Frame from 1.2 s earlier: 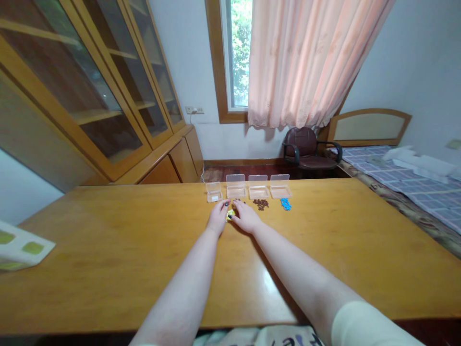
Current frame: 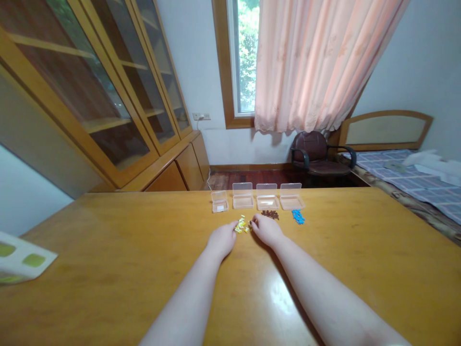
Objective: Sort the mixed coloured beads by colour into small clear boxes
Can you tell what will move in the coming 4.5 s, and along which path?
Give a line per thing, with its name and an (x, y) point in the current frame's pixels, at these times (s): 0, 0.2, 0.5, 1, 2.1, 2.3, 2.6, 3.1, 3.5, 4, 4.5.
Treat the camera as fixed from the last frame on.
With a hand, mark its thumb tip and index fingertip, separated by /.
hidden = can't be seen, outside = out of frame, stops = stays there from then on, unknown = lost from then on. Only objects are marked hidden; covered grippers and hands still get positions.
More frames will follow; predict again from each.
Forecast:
left hand: (233, 232)/(239, 223) (234, 232)/(240, 223) (230, 230)/(234, 221) (232, 228)/(234, 219) (231, 228)/(235, 225) (233, 229)/(238, 225) (234, 230)/(240, 224) (226, 226)/(230, 217) (227, 228)/(232, 219) (235, 230)/(239, 229) (236, 230)/(242, 225)
right hand: (253, 222)/(254, 224) (252, 223)/(252, 224) (252, 224)/(250, 222) (246, 225)/(245, 218) (241, 233)/(239, 219) (240, 233)/(240, 219) (240, 232)/(241, 218) (244, 229)/(242, 219) (242, 231)/(241, 222) (243, 231)/(241, 224) (246, 228)/(243, 225)

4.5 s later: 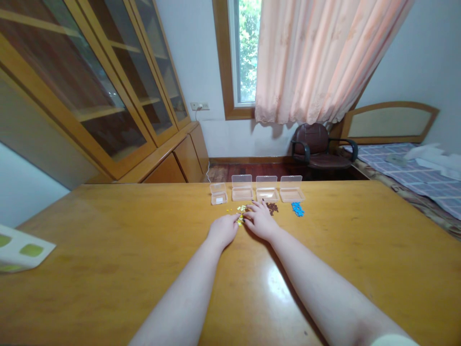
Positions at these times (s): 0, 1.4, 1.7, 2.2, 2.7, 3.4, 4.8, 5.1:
bunch of bright yellow beads: (239, 220) (228, 209) (226, 209) (224, 206) stops
left hand: (236, 222)/(241, 216) (223, 217)/(226, 209) (229, 221)/(233, 211) (228, 219)/(232, 208) (227, 220)/(229, 211) (233, 226)/(238, 222) (224, 223)/(230, 219) (220, 218)/(225, 212)
right hand: (245, 219)/(243, 217) (240, 226)/(239, 211) (237, 226)/(237, 212) (238, 225)/(239, 210) (239, 225)/(238, 211) (244, 217)/(240, 218) (240, 224)/(237, 216) (237, 230)/(233, 219)

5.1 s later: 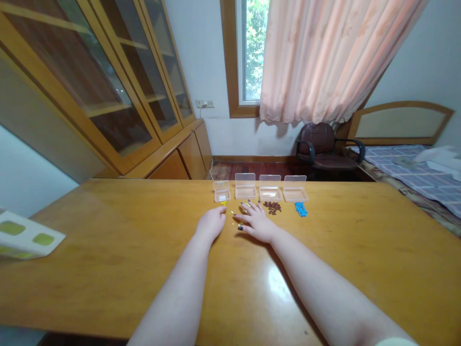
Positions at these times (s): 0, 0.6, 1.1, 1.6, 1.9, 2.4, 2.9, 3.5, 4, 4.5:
left hand: (223, 215)/(228, 209) (228, 215)/(232, 210) (234, 219)/(239, 212) (235, 226)/(241, 225) (231, 222)/(238, 218) (230, 221)/(236, 217) (222, 218)/(227, 209) (221, 218)/(225, 210) (233, 227)/(239, 228) (234, 226)/(241, 226)
right hand: (240, 227)/(236, 217) (240, 227)/(236, 219) (248, 213)/(244, 205) (251, 209)/(245, 207) (254, 207)/(247, 209) (246, 215)/(241, 213) (241, 224)/(238, 215) (249, 211)/(246, 206) (249, 211)/(249, 220) (249, 210)/(249, 219)

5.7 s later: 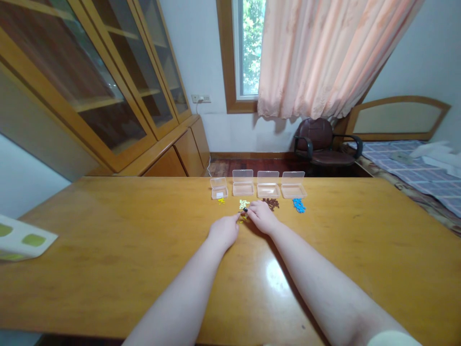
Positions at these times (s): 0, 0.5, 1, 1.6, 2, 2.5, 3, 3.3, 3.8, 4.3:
left hand: (236, 224)/(241, 215) (238, 230)/(245, 219) (220, 215)/(223, 203) (234, 233)/(240, 219) (220, 211)/(224, 201) (247, 227)/(252, 218) (224, 212)/(222, 205) (227, 212)/(225, 201) (242, 221)/(246, 214) (239, 219)/(239, 209)
right hand: (246, 210)/(246, 217) (251, 203)/(248, 210) (250, 204)/(248, 211) (251, 203)/(248, 210) (253, 204)/(257, 216) (254, 204)/(258, 215) (243, 218)/(247, 223) (244, 215)/(243, 216) (247, 210)/(249, 218) (244, 216)/(244, 218)

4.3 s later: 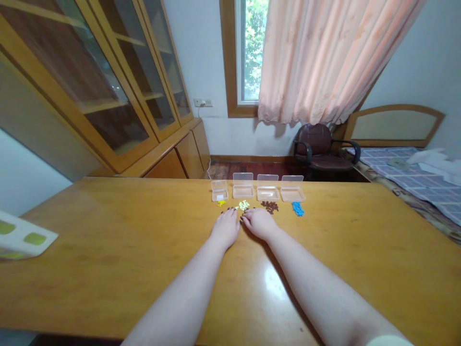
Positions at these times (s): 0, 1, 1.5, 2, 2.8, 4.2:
small clear lidded box with white label: (220, 191) (220, 191) (220, 191) (220, 191) (218, 207) (226, 210)
left hand: (238, 222)/(238, 212) (237, 219)/(240, 209) (217, 207)/(219, 200) (215, 205)/(216, 196) (219, 216)/(222, 208) (223, 214)/(227, 211)
right hand: (244, 218)/(244, 221) (246, 216)/(243, 215) (244, 215)/(241, 214) (244, 215)/(241, 213) (245, 214)/(242, 213) (232, 222)/(231, 214)

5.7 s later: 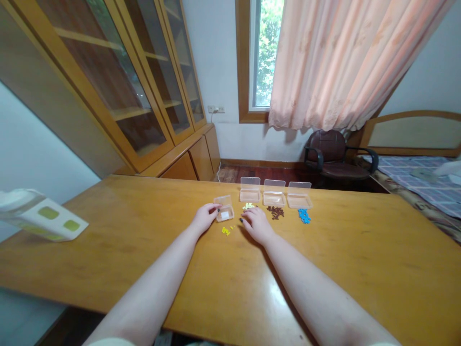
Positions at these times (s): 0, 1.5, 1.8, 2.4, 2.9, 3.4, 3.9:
bunch of bright yellow beads: (226, 231) (226, 231) (226, 231) (228, 234) (228, 235) (227, 233) (223, 221)
left hand: (217, 211)/(222, 207) (222, 225)/(224, 225) (220, 231)/(223, 230) (223, 236)/(226, 235) (223, 237)/(224, 236) (222, 229)/(222, 232) (218, 224)/(220, 222)
right hand: (242, 220)/(241, 218) (237, 233)/(235, 231) (236, 233)/(235, 233) (236, 233)/(239, 234) (237, 223)/(236, 222) (233, 234)/(231, 232) (235, 232)/(237, 235)

